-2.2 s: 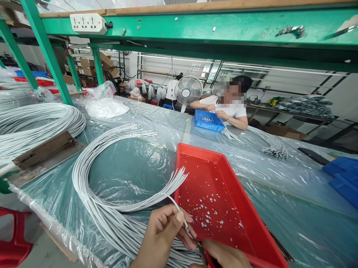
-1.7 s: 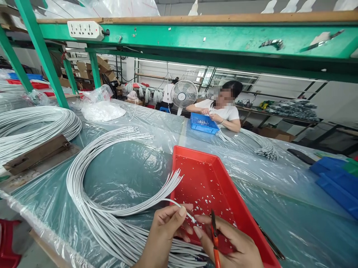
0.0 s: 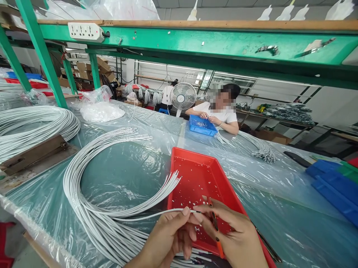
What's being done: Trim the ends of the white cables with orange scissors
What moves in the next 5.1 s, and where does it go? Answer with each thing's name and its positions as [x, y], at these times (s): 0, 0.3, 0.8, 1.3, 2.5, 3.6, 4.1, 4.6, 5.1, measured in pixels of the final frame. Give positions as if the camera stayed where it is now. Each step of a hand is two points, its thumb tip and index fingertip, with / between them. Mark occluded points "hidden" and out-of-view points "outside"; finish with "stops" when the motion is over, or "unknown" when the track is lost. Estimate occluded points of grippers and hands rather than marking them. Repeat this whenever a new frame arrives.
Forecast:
orange-handled scissors: [216, 234] [218, 234] [219, 235] [220, 225] [217, 222] [214, 220] [219, 200] [198, 196] [192, 180]
white cable: [172, 211] [187, 211] [190, 213] [191, 214] [188, 209] [187, 209] [187, 248] hidden hidden
left hand: [190, 207]/[201, 226] [188, 216]/[197, 207] [188, 217]/[194, 214] [181, 221]/[190, 214] [188, 209]/[194, 227] [186, 209]/[194, 230] [180, 254]/[187, 250] outside [183, 208]/[187, 208]
right hand: [199, 216]/[193, 207] [197, 214]/[192, 210] [193, 219]/[191, 211] [193, 221]/[196, 219] [195, 213]/[192, 207] [192, 212]/[193, 213] [217, 197]/[218, 202] [187, 192]/[190, 198] [184, 172]/[182, 178]

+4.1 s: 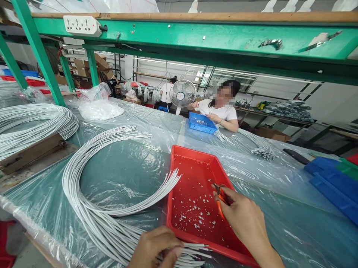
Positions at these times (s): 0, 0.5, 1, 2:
orange-handled scissors: [220, 198] [198, 195] [192, 178] [208, 200]
white cable: hidden hidden [177, 184] [192, 204]
left hand: [181, 252]/[188, 248] outside [184, 206]/[187, 206] [192, 206]/[196, 210]
right hand: [218, 195]/[219, 199] [187, 190]/[190, 196] [184, 170]/[182, 176] [201, 193]/[200, 196]

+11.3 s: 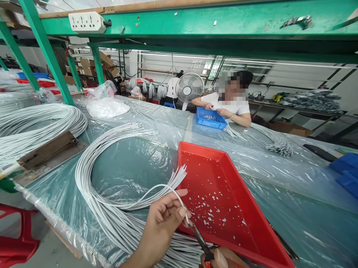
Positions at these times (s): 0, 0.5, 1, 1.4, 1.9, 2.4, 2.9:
orange-handled scissors: hidden hidden [220, 236] [215, 237] [208, 237] [225, 207] [239, 234]
white cable: [176, 194] [174, 194] [170, 205] [168, 215] [166, 219] [176, 200] [180, 202]
left hand: [187, 206]/[188, 192] [186, 205]/[185, 193] [189, 211]/[186, 209] [190, 218]/[189, 216] [191, 219]/[191, 219] [197, 202]/[190, 206] [201, 198]/[203, 214]

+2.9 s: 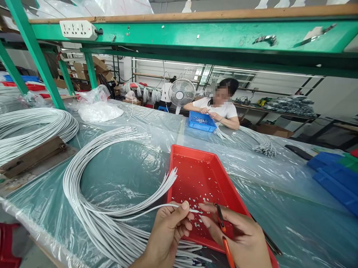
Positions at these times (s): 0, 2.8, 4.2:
orange-handled scissors: [224, 234] [211, 238] [200, 239]
white cable: [169, 205] [163, 205] [161, 211]
left hand: [188, 200]/[191, 216] [181, 209]/[184, 211] [182, 212]/[187, 218]
right hand: [204, 221]/[201, 213] [190, 227]/[194, 230] [190, 223]/[189, 226]

